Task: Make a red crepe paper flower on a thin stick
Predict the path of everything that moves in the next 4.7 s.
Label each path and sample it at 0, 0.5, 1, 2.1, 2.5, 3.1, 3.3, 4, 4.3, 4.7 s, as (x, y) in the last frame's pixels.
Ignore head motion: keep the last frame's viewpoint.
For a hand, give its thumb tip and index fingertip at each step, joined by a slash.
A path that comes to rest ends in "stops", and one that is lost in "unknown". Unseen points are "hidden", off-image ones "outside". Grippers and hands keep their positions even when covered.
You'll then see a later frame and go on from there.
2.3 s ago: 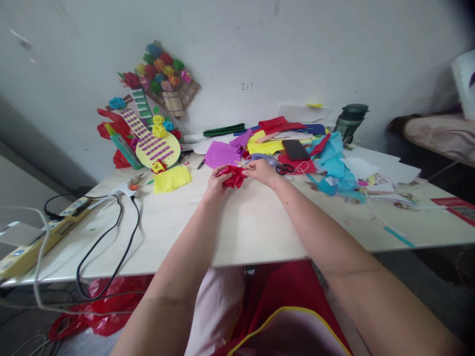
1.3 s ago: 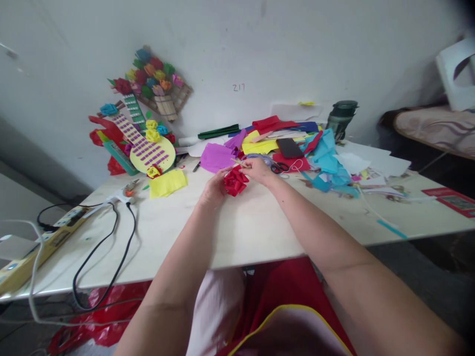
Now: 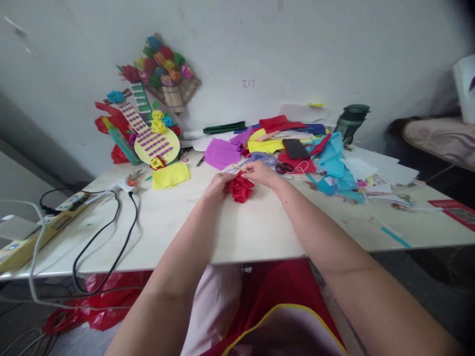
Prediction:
thin wooden stick: (240, 172) (241, 163) (241, 168) (239, 173) stops
right hand: (241, 176)/(243, 177) (242, 167)/(246, 174) (242, 170)/(241, 174) (240, 175)/(235, 172) (240, 176)/(234, 174) (240, 174)/(239, 179) stops

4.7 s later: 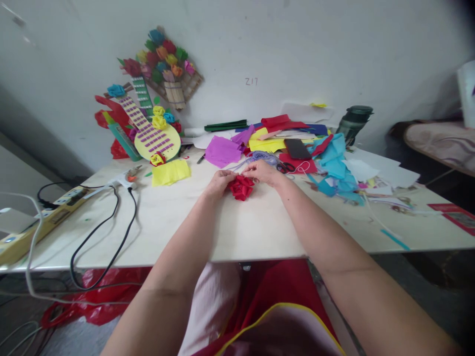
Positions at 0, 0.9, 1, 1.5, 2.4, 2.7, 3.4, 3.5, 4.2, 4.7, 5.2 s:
red crepe paper flower: (240, 187) (240, 184) (240, 184) (240, 182) (241, 179) (240, 180) (239, 179) (238, 179) (233, 174) (229, 171) (233, 174)
thin wooden stick: (241, 173) (243, 172) (242, 172) (244, 170) (247, 168) (246, 169) (245, 170) (245, 170) (250, 158) (249, 167) (249, 165)
left hand: (240, 176)/(238, 178) (238, 177)/(237, 177) (238, 177)/(237, 177) (232, 172)/(238, 170) (235, 173)/(239, 171) (235, 172)/(238, 170) (236, 178)/(236, 167) (235, 177)/(235, 166) (230, 172)/(228, 162) (227, 171)/(224, 161) (231, 174)/(229, 165)
right hand: (243, 175)/(242, 176) (245, 174)/(241, 177) (244, 174)/(241, 176) (244, 172)/(241, 174) (246, 169)/(242, 170) (245, 170)/(242, 170) (245, 170)/(242, 168) (246, 169)/(244, 168) (246, 164)/(253, 173) (250, 171)/(252, 171) (247, 161)/(245, 168)

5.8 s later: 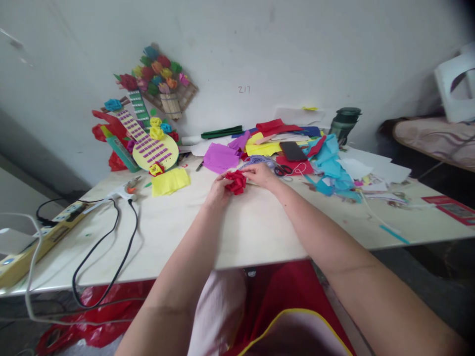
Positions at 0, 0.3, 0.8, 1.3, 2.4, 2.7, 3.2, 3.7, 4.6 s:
red crepe paper flower: (235, 182) (236, 182) (236, 182) (238, 186) (241, 190) (242, 192) (233, 185) (232, 185) (235, 191)
thin wooden stick: (243, 171) (244, 171) (243, 172) (241, 172) (241, 177) (241, 178) (250, 183) (254, 173) (234, 175)
left hand: (233, 182)/(231, 172) (235, 181)/(233, 173) (234, 182)/(232, 171) (230, 174)/(236, 171) (234, 183)/(237, 177) (236, 183)/(240, 176) (228, 176)/(228, 174) (228, 175)/(228, 175) (235, 178)/(235, 178)
right hand: (243, 174)/(239, 172) (244, 172)/(238, 171) (244, 173)/(237, 172) (244, 175)/(238, 173) (242, 180)/(239, 177) (241, 181)/(238, 178) (256, 183)/(257, 183) (258, 174)/(257, 175) (243, 176)/(237, 172)

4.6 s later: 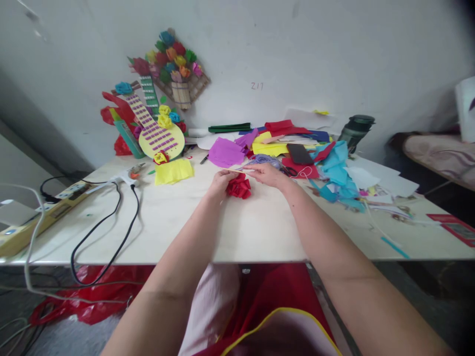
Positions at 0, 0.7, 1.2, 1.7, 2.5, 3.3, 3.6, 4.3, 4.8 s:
right hand: (248, 174)/(242, 168) (247, 175)/(240, 172) (248, 175)/(238, 172) (244, 173)/(239, 171) (244, 174)/(241, 176) (244, 177)/(244, 177) (246, 174)/(245, 178) (243, 172)/(249, 179) (244, 174)/(246, 176)

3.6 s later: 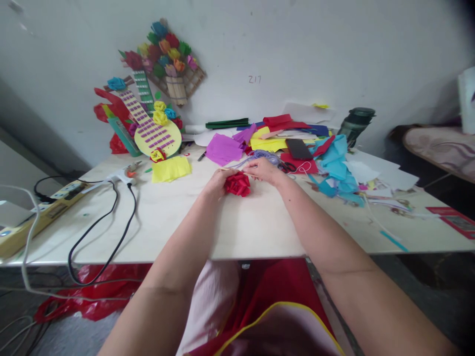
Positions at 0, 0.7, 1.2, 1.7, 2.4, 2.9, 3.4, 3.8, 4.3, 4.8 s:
red crepe paper flower: (237, 184) (239, 182) (239, 180) (238, 179) (239, 178) (236, 178) (236, 177) (233, 175) (232, 173) (241, 175)
thin wooden stick: (240, 169) (239, 167) (241, 166) (241, 168) (243, 166) (242, 166) (242, 167) (247, 165) (246, 154) (249, 154)
left hand: (238, 172)/(238, 173) (239, 168)/(239, 173) (237, 165)/(239, 168) (235, 159)/(239, 170) (237, 163)/(238, 168) (230, 168)/(235, 166) (231, 169)/(234, 166) (227, 166)/(229, 164) (226, 166)/(228, 162) (229, 166)/(233, 163)
right hand: (243, 171)/(243, 174) (241, 168)/(247, 176) (242, 170)/(244, 173) (242, 170)/(243, 172) (242, 168)/(242, 169) (241, 168)/(241, 169) (243, 166)/(243, 171) (251, 163)/(251, 168) (241, 165)/(245, 169) (246, 164)/(247, 166)

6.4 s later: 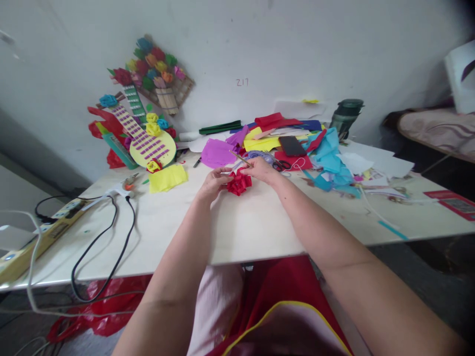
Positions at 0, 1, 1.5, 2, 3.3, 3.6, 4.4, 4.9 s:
red crepe paper flower: (239, 183) (239, 181) (240, 179) (238, 189) (241, 188) (237, 187) (232, 189) (235, 187)
thin wooden stick: (241, 158) (241, 156) (244, 153) (238, 163) (242, 164) (234, 157) (237, 173) (237, 172)
left hand: (234, 179)/(230, 170) (232, 176)/(228, 172) (233, 174)/(229, 174) (234, 175)/(234, 178) (236, 179)/(236, 181) (234, 177)/(232, 179) (234, 177)/(232, 177) (228, 174)/(233, 175)
right hand: (240, 172)/(242, 173) (242, 171)/(244, 171) (242, 168)/(245, 169) (238, 178)/(239, 179) (236, 171)/(241, 176) (240, 159)/(242, 169) (239, 176)/(232, 175) (239, 174)/(233, 173)

